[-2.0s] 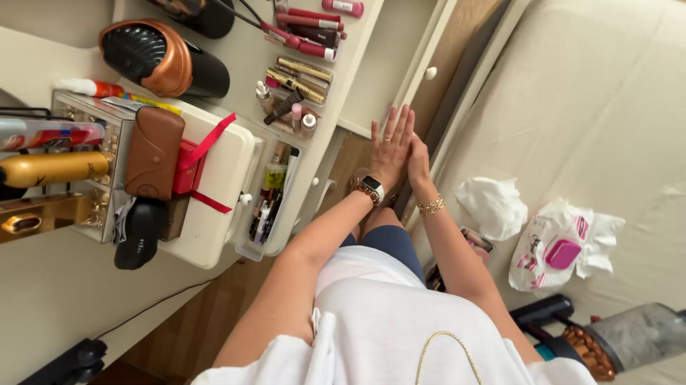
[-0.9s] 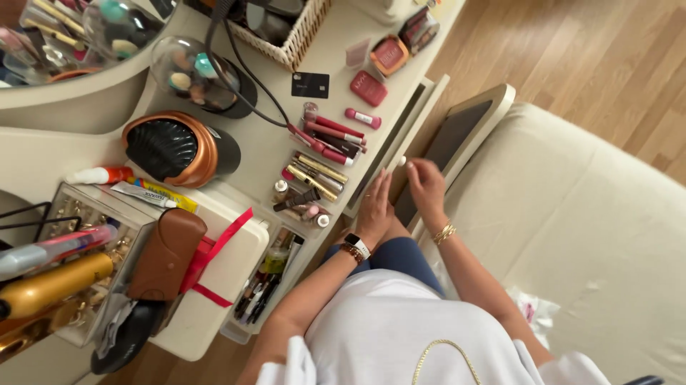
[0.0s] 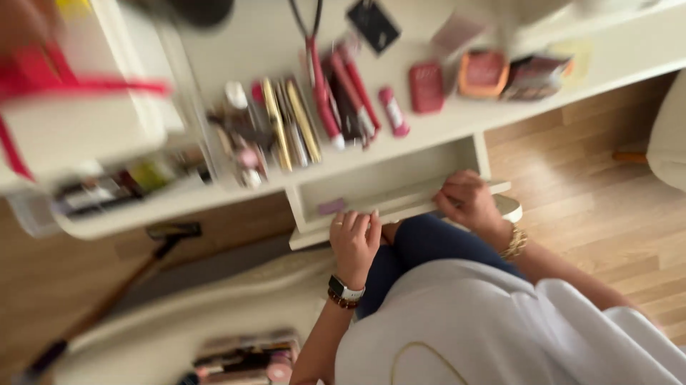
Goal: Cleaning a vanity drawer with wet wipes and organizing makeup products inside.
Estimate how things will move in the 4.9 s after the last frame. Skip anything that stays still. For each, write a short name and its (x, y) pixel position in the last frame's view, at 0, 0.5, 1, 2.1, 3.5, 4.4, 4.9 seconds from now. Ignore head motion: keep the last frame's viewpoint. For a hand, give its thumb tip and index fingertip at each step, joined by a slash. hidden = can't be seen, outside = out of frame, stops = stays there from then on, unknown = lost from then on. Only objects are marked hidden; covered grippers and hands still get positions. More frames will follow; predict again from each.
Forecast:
white vanity drawer: (391, 190) (399, 156) (392, 195) (385, 171) stops
white wet wipe: (449, 246) (449, 246) (449, 246) (316, 367) (362, 152) (332, 173) (318, 163)
small purple packet: (332, 205) (332, 205) (332, 205) (332, 205) (332, 205) (332, 205) (332, 227)
left hand: (377, 211)/(370, 224) (378, 230)/(375, 251) (349, 300)/(344, 291) outside (276, 240)/(247, 229) (267, 244)/(248, 230) (267, 243)/(249, 228)
right hand: (437, 196)/(443, 199) (455, 213)/(459, 224) (390, 280)/(388, 285) (308, 371)/(293, 362) (327, 182)/(307, 158) (298, 174)/(277, 148) (322, 237)/(322, 226)

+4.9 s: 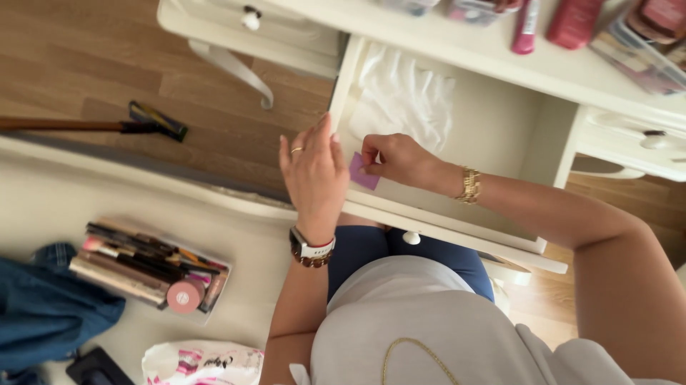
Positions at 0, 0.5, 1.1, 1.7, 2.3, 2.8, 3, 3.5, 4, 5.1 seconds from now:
white wet wipe: (405, 102) (405, 102) (405, 102) (405, 102) (405, 102) (389, 130) (404, 84) (402, 94) (397, 148) (397, 150)
small purple packet: (364, 171) (588, 56) outside outside stops
left hand: (334, 139)/(327, 113) (341, 131)/(333, 109) (351, 129)/(324, 95) (476, 151)/(455, 101) (342, 127)/(322, 98) (356, 126)/(337, 103) (358, 131)/(335, 103) (351, 117)/(336, 97) (358, 117)/(349, 92) (363, 118)/(359, 101)
right hand: (366, 171)/(371, 161) (578, 68)/(580, 72) outside outside (451, 126)/(445, 97) (374, 176)/(360, 140) (375, 113)/(380, 75) (375, 122)/(383, 92) (414, 183)/(394, 174) (411, 177)/(382, 170)

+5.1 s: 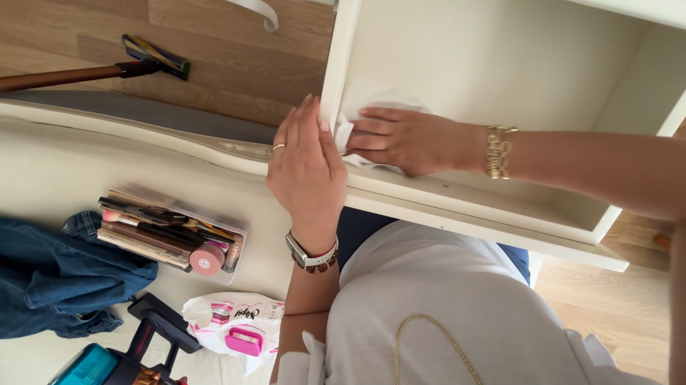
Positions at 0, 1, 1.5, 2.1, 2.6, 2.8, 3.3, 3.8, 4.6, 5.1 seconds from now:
white wet wipe: (377, 134) (392, 38) (432, 37) (485, 35) (536, 48) (548, 53) (529, 76) (537, 72) (386, 115) (483, 140)
left hand: (321, 124)/(315, 100) (328, 122)/(309, 97) (331, 120)/(313, 100) (333, 121)/(310, 109) (339, 119)/(316, 103) (343, 117)/(320, 101) (347, 116)/(322, 100) (341, 112)/(333, 100) (347, 114)/(340, 102) (337, 120)/(331, 104)
right hand: (396, 163)/(363, 155) (405, 50)/(395, 19) unknown

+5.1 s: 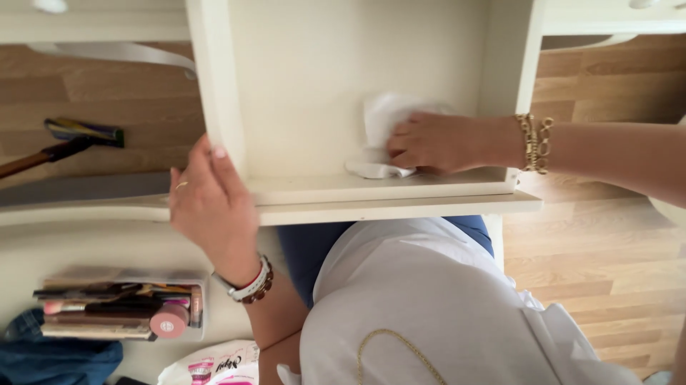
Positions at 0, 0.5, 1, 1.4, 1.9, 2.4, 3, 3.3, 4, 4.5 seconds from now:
white wet wipe: (388, 134) (441, 142) (329, 152) (435, 171) (321, 144) (229, 182) (325, 197) (389, 194) (516, 162) (460, 173)
left hand: (214, 150)/(211, 136) (218, 143)/(217, 136) (217, 150)/(211, 131) (218, 154)/(206, 135) (217, 162)/(205, 139) (203, 193)/(146, 161) (207, 209)/(108, 176) (168, 184)/(74, 168) (137, 176)/(48, 156) (150, 167)/(69, 146)
right hand: (415, 177)/(399, 169) (467, 168)/(467, 167) (344, 170)/(339, 173) (440, 164)/(441, 169) (325, 153)/(326, 149) (265, 197)/(244, 189) (362, 213)/(364, 212) (429, 215)/(429, 215) (570, 174)/(533, 169) (509, 172)/(495, 172)

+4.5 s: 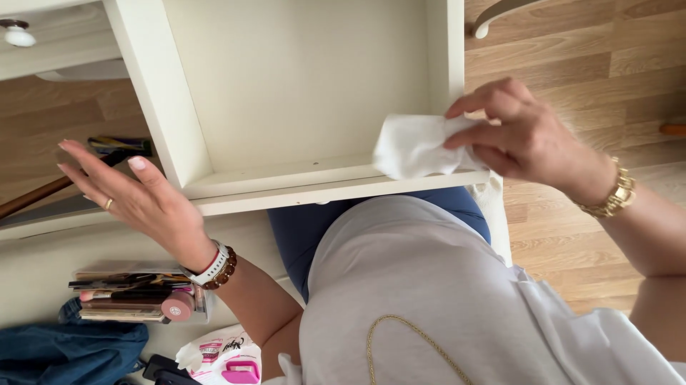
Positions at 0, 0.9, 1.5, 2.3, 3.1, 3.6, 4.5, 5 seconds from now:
white wet wipe: (423, 145) (317, 190) (213, 197) (379, 179) (431, 105) (354, 117) (353, 170) (380, 179)
left hand: (133, 161)/(72, 148) (145, 164)/(86, 153) (127, 242)/(100, 183) (155, 186)/(111, 156) (269, 129)/(213, 101) (250, 151)/(230, 118) (251, 172)/(251, 126) (246, 235)/(215, 195)
right hand: (476, 140)/(456, 141) (371, 198)/(356, 192) (247, 195)/(262, 181) (410, 183)/(418, 165) (462, 118)/(440, 110) (383, 149)/(377, 147) (373, 160)/(359, 152) (420, 195)/(392, 187)

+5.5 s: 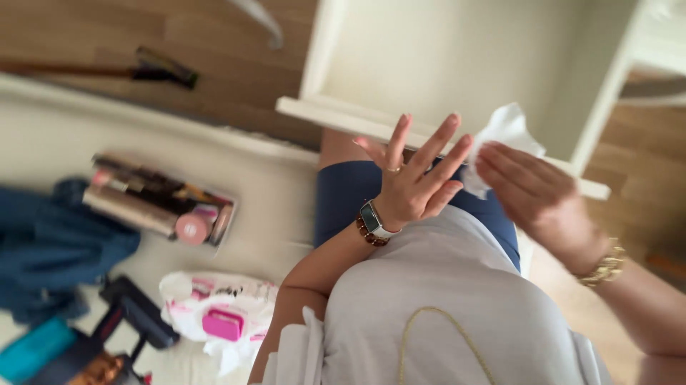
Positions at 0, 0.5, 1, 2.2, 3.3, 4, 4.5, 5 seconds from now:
white vanity drawer: (463, 77) (463, 77) (463, 77) (463, 77) (463, 77) (416, 94) (422, 98) (444, 72)
white wet wipe: (502, 144) (271, 163) (482, 160) outside outside hidden hidden hidden
left hand: (457, 183)/(468, 139) (285, 204)/(239, 165) (440, 162)/(413, 116) (592, 107)/(605, 30) (488, 137)/(447, 153) (265, 110)/(254, 93) (252, 102)/(241, 86) (223, 55)/(223, 35)
right hand: (496, 178)/(477, 162) (307, 178)/(273, 158) (476, 192)/(450, 177) outside outside/(665, 44) (533, 165)/(518, 195) (534, 158)/(523, 201) (582, 96)/(560, 139)

